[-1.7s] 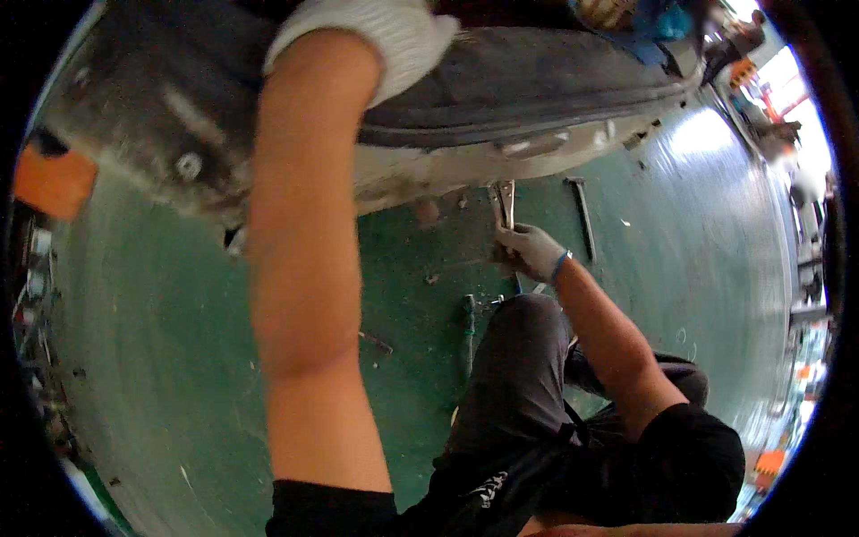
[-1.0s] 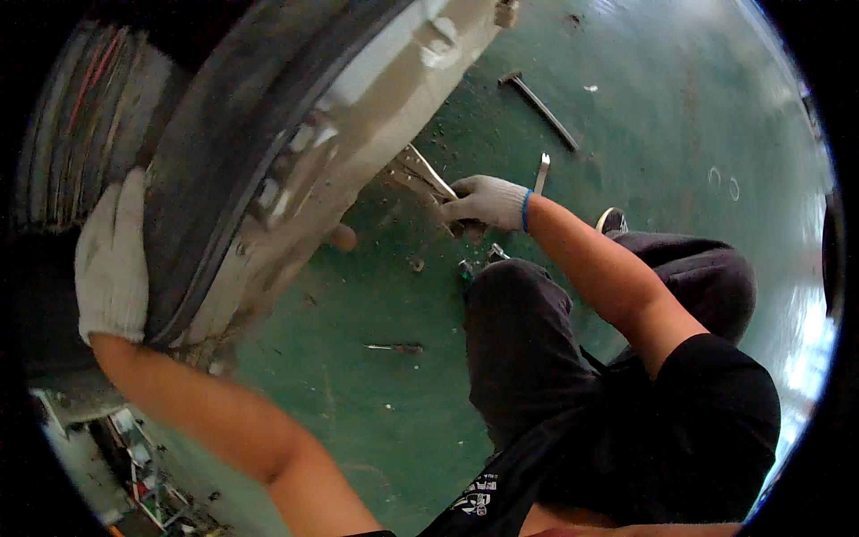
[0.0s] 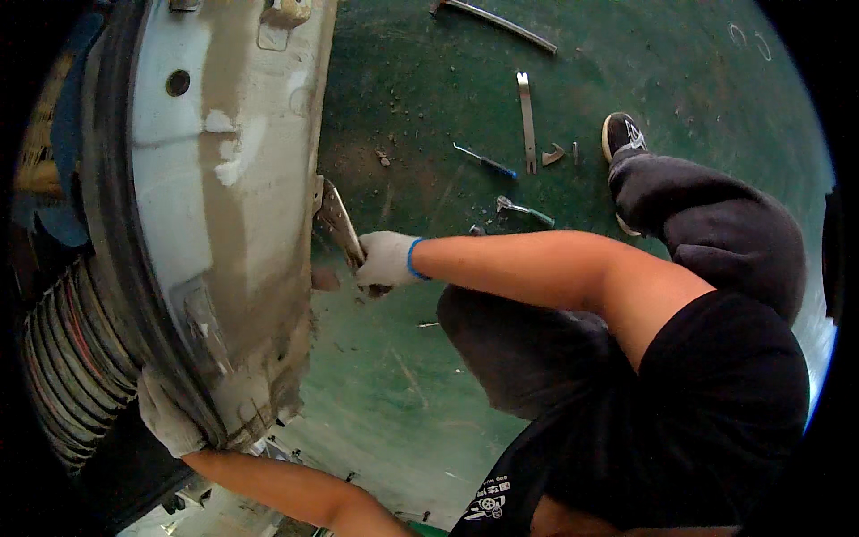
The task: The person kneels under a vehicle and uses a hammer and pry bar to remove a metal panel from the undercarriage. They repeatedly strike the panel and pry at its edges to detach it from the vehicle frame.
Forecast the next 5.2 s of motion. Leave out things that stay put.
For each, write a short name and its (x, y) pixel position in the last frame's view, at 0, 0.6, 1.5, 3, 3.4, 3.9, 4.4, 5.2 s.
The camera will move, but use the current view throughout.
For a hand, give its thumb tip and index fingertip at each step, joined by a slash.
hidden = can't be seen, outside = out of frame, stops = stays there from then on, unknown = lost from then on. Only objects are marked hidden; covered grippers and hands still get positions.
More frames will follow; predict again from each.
silver locking pliers: (340, 227) (344, 235) (349, 220) (367, 134) (364, 118) (366, 125) (383, 154) (361, 194)
left hand: (145, 373)/(146, 362) (357, 291)/(350, 285) (357, 286)/(353, 289) (334, 138)/(319, 135) (328, 126)/(325, 121) (332, 125)/(338, 119) (339, 140)/(347, 132) (128, 420)/(117, 399)
right hand: (356, 282)/(363, 275) (346, 271)/(358, 266) (368, 237)/(366, 232) (373, 123)/(359, 120) (389, 130)/(346, 106) (427, 143)/(382, 85) (432, 199)/(417, 118) (392, 253)/(418, 195)

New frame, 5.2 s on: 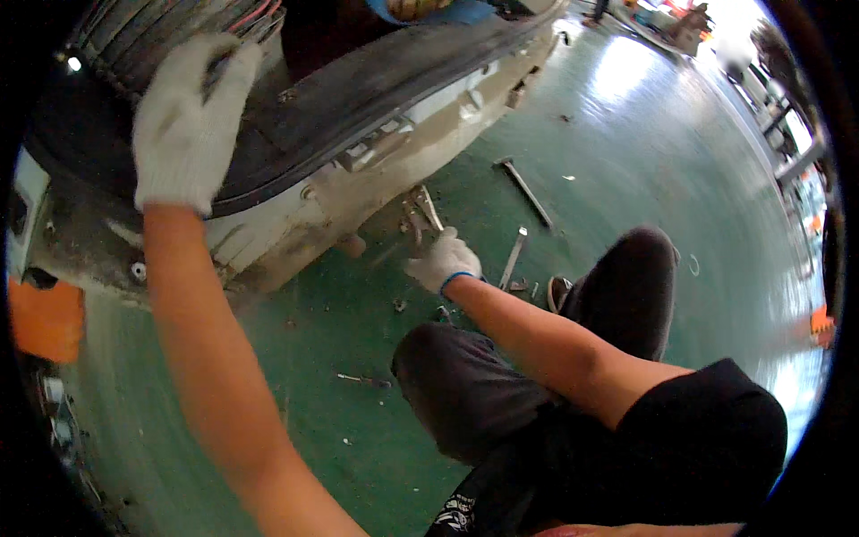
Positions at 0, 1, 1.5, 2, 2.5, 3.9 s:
silver locking pliers: (423, 215) (398, 220) (399, 221) (405, 219) (424, 220) (448, 188)
left hand: (240, 57)/(226, 50) (279, 82)/(247, 93) (241, 80)/(216, 69) (361, 267)/(370, 263) (409, 207)/(416, 198) (426, 172)/(425, 166)
right hand: (413, 266)/(450, 243) (357, 246)/(417, 253) (357, 254)/(412, 247) (375, 255)/(417, 247) (435, 235)/(451, 218) (471, 214)/(460, 169)

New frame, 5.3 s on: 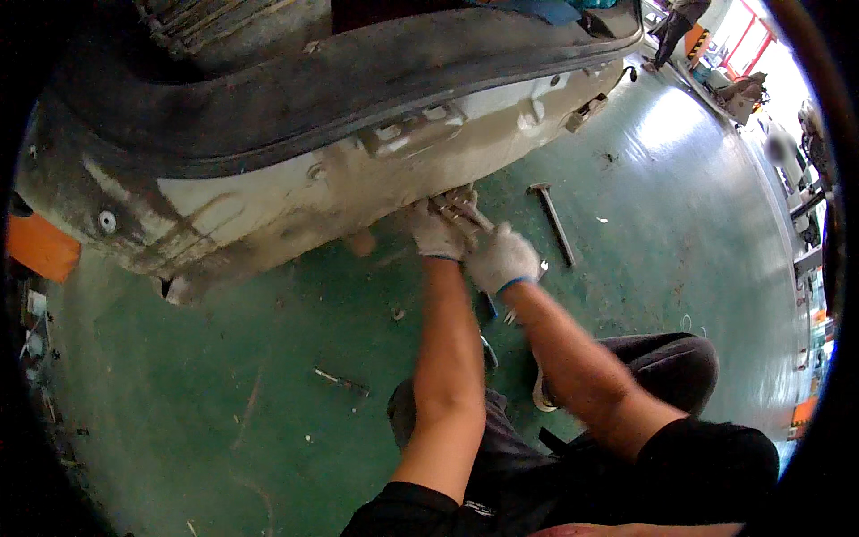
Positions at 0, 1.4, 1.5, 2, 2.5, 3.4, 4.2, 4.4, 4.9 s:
silver locking pliers: (466, 216) (490, 187) (486, 186) (475, 208) (476, 209) (489, 190) (486, 188) (484, 196) (482, 187)
left hand: (417, 189)/(437, 175) (424, 187)/(439, 166) (419, 188)/(432, 168) (459, 190)/(448, 178) (450, 183)/(453, 173) (424, 183)/(448, 163) (430, 185)/(439, 164) (454, 183)/(448, 171) (431, 181)/(443, 169)
right hand: (473, 249)/(501, 235) (511, 199)/(500, 161) (510, 195)/(495, 158) (494, 236)/(505, 212) (501, 236)/(510, 210) (511, 215)/(510, 171) (511, 193)/(499, 166) (513, 204)/(512, 181) (507, 205)/(500, 180)

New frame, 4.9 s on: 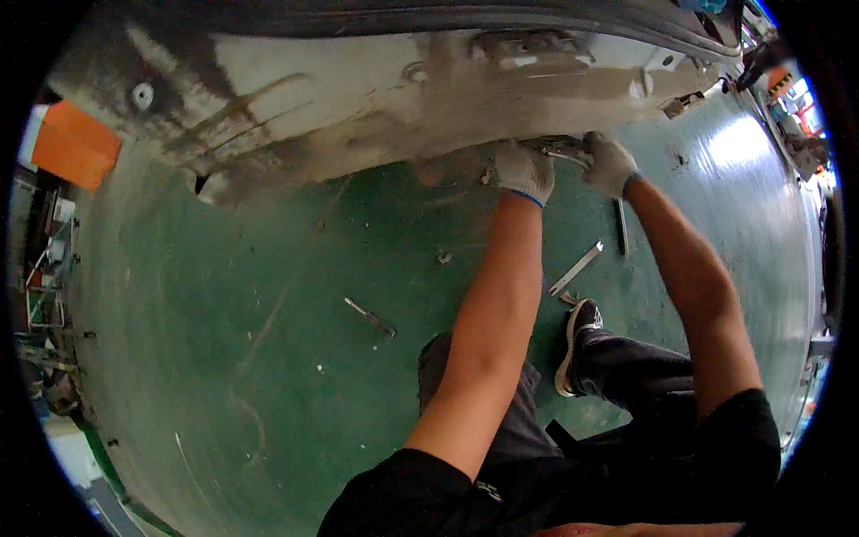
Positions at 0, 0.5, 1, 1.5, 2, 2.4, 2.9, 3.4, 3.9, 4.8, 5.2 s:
silver locking pliers: (565, 150) (575, 147) (561, 167) (541, 171) (570, 152) (570, 151) (582, 149) (577, 149) (556, 168) (569, 161) (558, 166)
left hand: (515, 130)/(529, 122) (541, 131)/(550, 118) (510, 130)/(529, 120) (504, 123)/(533, 121) (501, 126)/(523, 112) (502, 133)/(520, 114) (515, 127)/(529, 112) (502, 132)/(521, 119) (507, 123)/(528, 115) (501, 128)/(519, 119) (502, 122)/(524, 113)
right hand: (586, 176)/(583, 148) (599, 172)/(596, 147) (581, 198)/(589, 171) (541, 229)/(573, 178) (582, 188)/(588, 136) (592, 168)/(584, 125) (603, 164)/(600, 130) (594, 168)/(597, 140) (572, 216)/(596, 177) (585, 191)/(602, 167) (574, 208)/(594, 175)

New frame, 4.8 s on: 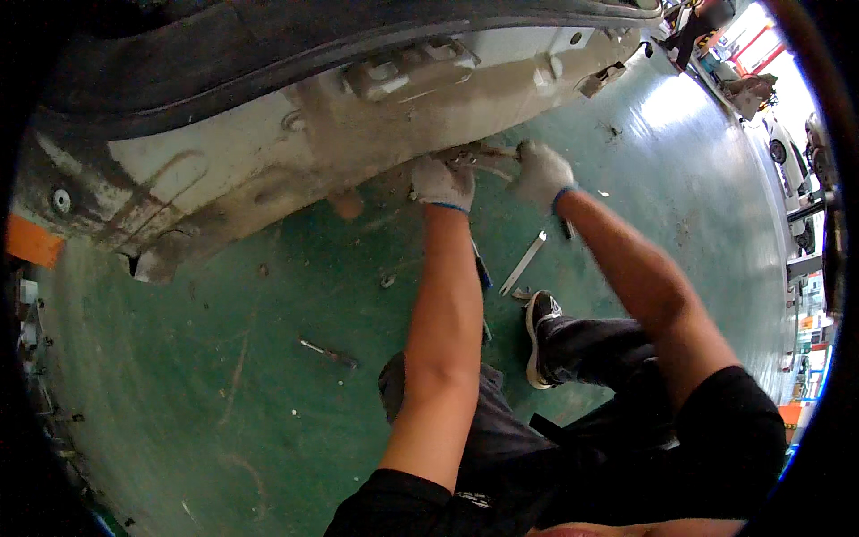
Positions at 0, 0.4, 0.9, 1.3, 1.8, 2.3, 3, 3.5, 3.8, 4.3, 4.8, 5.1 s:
silver locking pliers: (487, 158) (476, 166) (487, 148) (486, 168) (493, 143) (492, 145) (480, 171) (478, 162) (482, 150) (486, 148) (472, 173) (478, 163)
left hand: (410, 140)/(428, 126) (409, 135)/(432, 120) (403, 143)/(424, 121) (409, 140)/(429, 128) (414, 127)/(439, 111) (414, 132)/(438, 118) (411, 140)/(431, 125) (407, 143)/(433, 121) (408, 137)/(427, 111) (406, 137)/(425, 111) (411, 133)/(437, 121) (407, 138)/(428, 122)
right hand: (510, 185)/(524, 156) (501, 205)/(517, 166) (521, 161)/(509, 124) (511, 198)/(526, 171) (524, 171)/(525, 139) (523, 172)/(524, 140) (504, 184)/(509, 163) (506, 201)/(509, 142) (509, 173)/(500, 121) (508, 157)/(496, 117) (484, 201)/(517, 185) (504, 190)/(512, 166)

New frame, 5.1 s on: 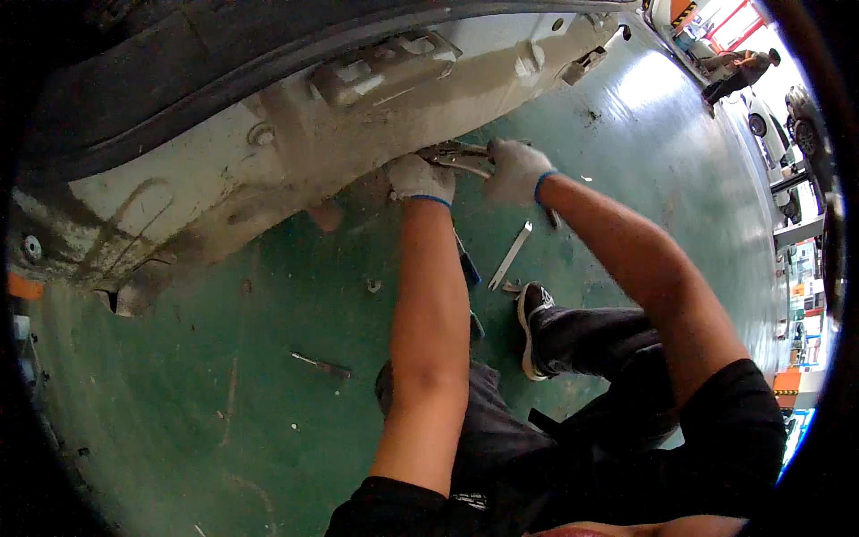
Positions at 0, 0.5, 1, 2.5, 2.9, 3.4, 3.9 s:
silver locking pliers: (462, 157) (446, 174) (446, 183) (434, 189) (431, 193) (425, 191) (371, 213)
left hand: (387, 136)/(408, 118) (389, 127)/(418, 120) (410, 131)/(415, 122) (395, 128)/(407, 117) (382, 160)/(368, 173) (133, 11)/(118, 32) (184, 6)/(162, 9)
right hand: (490, 183)/(497, 158) (459, 212)/(487, 195) (480, 187)/(444, 212) (470, 202)/(442, 206) (454, 220)/(433, 223) (435, 222)/(429, 230) (372, 256)/(353, 242)

